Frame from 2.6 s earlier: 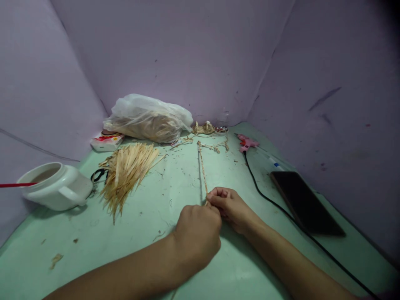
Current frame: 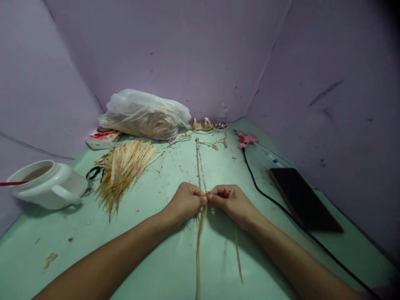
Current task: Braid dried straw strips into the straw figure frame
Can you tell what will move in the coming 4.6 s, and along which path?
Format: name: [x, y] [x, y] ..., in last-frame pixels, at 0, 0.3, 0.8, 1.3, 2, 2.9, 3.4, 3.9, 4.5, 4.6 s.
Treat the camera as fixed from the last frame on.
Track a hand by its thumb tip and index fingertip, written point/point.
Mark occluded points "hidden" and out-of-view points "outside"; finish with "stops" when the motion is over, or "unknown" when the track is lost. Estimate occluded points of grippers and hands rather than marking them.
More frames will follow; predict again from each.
left hand: [206, 202]/[205, 208] [207, 199]/[207, 208] [195, 213]/[201, 214] [198, 220]/[197, 223] [197, 224]/[196, 225] [201, 203]/[199, 205] [210, 214]/[210, 216] [209, 201]/[211, 202] [205, 202]/[204, 206] [205, 204]/[205, 207]

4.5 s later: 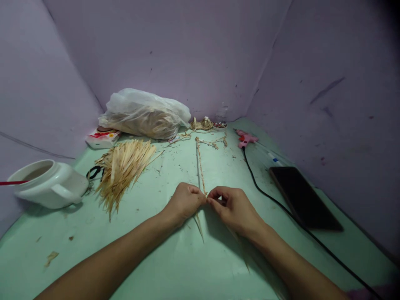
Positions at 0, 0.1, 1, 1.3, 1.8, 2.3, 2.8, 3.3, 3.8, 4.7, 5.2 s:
long dried straw strip: hidden hidden hidden hidden hidden hidden hidden hidden [151, 159] [208, 238] [223, 245]
left hand: [205, 201]/[204, 205] [205, 202]/[204, 206] [205, 203]/[206, 207] [201, 205]/[203, 208] [203, 209]/[202, 219] [203, 217]/[203, 227] [153, 170]/[154, 171] [151, 155]/[153, 156] [160, 138]/[160, 140] [201, 208]/[201, 212] [202, 203]/[198, 205]
right hand: [210, 201]/[207, 203] [210, 202]/[210, 207] [204, 197]/[205, 202] [202, 203]/[206, 205] [205, 201]/[208, 203] stops

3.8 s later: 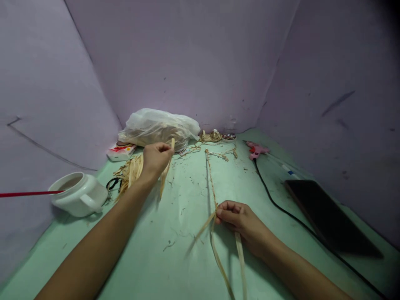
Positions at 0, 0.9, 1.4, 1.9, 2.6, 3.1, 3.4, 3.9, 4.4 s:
long dried straw strip: [166, 172] [224, 256] [240, 265] [234, 264] [234, 266] [234, 261] [235, 260] [234, 263] [235, 265]
forked dried straw strips: hidden [195, 232] [195, 232] [195, 232] [190, 240] [139, 197] hidden hidden hidden
left hand: [174, 152]/[173, 153] [215, 222]/[214, 227] [216, 217]/[212, 220] [164, 190]/[155, 196] [169, 232]/[179, 229] [158, 171]/[159, 175] [185, 185]/[186, 184] [218, 218]/[222, 221] [217, 217]/[219, 222]

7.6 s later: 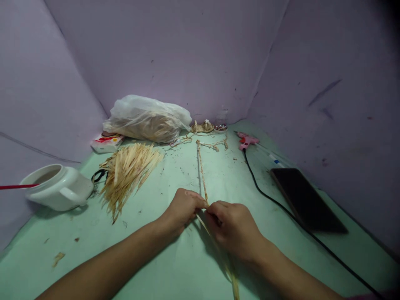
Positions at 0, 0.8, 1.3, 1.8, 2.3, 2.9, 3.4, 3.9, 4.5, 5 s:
left hand: [207, 206]/[205, 207] [204, 207]/[204, 210] [201, 206]/[204, 214] [201, 209]/[198, 217] [205, 228]/[205, 228] [203, 205]/[199, 211] [200, 208]/[200, 212] [200, 212]/[202, 213] [201, 211]/[203, 216] [200, 219]/[199, 221]
right hand: [208, 214]/[210, 222] [199, 202]/[204, 210] [200, 202]/[204, 207] [201, 202]/[205, 206] [201, 201]/[206, 205] [200, 203]/[202, 205] [207, 206]/[209, 214] [202, 227]/[200, 229] [201, 207]/[204, 211] [201, 209]/[206, 211]

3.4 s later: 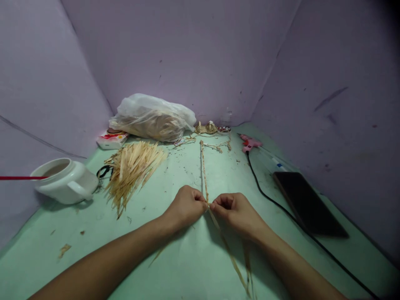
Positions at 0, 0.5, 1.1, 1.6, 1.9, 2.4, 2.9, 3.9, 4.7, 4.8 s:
left hand: [205, 207]/[205, 211] [205, 211]/[207, 212] [206, 209]/[207, 215] [205, 217]/[204, 220] [207, 241]/[212, 227] [212, 210]/[211, 215] [202, 214]/[205, 217] [206, 214]/[206, 219] stops
right hand: [211, 206]/[213, 214] [207, 225]/[204, 227] [206, 206]/[209, 210] [206, 207]/[211, 209] [206, 203]/[210, 208] [206, 205]/[209, 208] [213, 213]/[213, 218] [204, 207]/[210, 216] stops

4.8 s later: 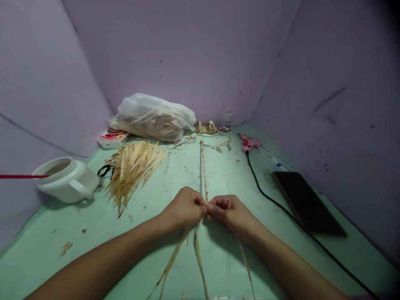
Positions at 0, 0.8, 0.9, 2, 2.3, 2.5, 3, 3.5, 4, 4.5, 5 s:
left hand: [205, 210]/[207, 217] [214, 227]/[209, 235] [210, 212]/[206, 225] [199, 209]/[198, 214] [201, 212]/[202, 217] [204, 214]/[199, 216] [205, 212]/[203, 216] [203, 212]/[202, 218] [206, 231]/[205, 223] [205, 208]/[208, 207] [200, 214]/[200, 217]
right hand: [204, 209]/[209, 215] [203, 204]/[208, 210] [203, 204]/[208, 210] [208, 209]/[204, 212] [211, 215]/[209, 221] [212, 220]/[212, 227] [221, 196]/[216, 203] [204, 209]/[208, 212] [203, 207]/[208, 212] [203, 207]/[207, 211] [209, 214]/[205, 216]

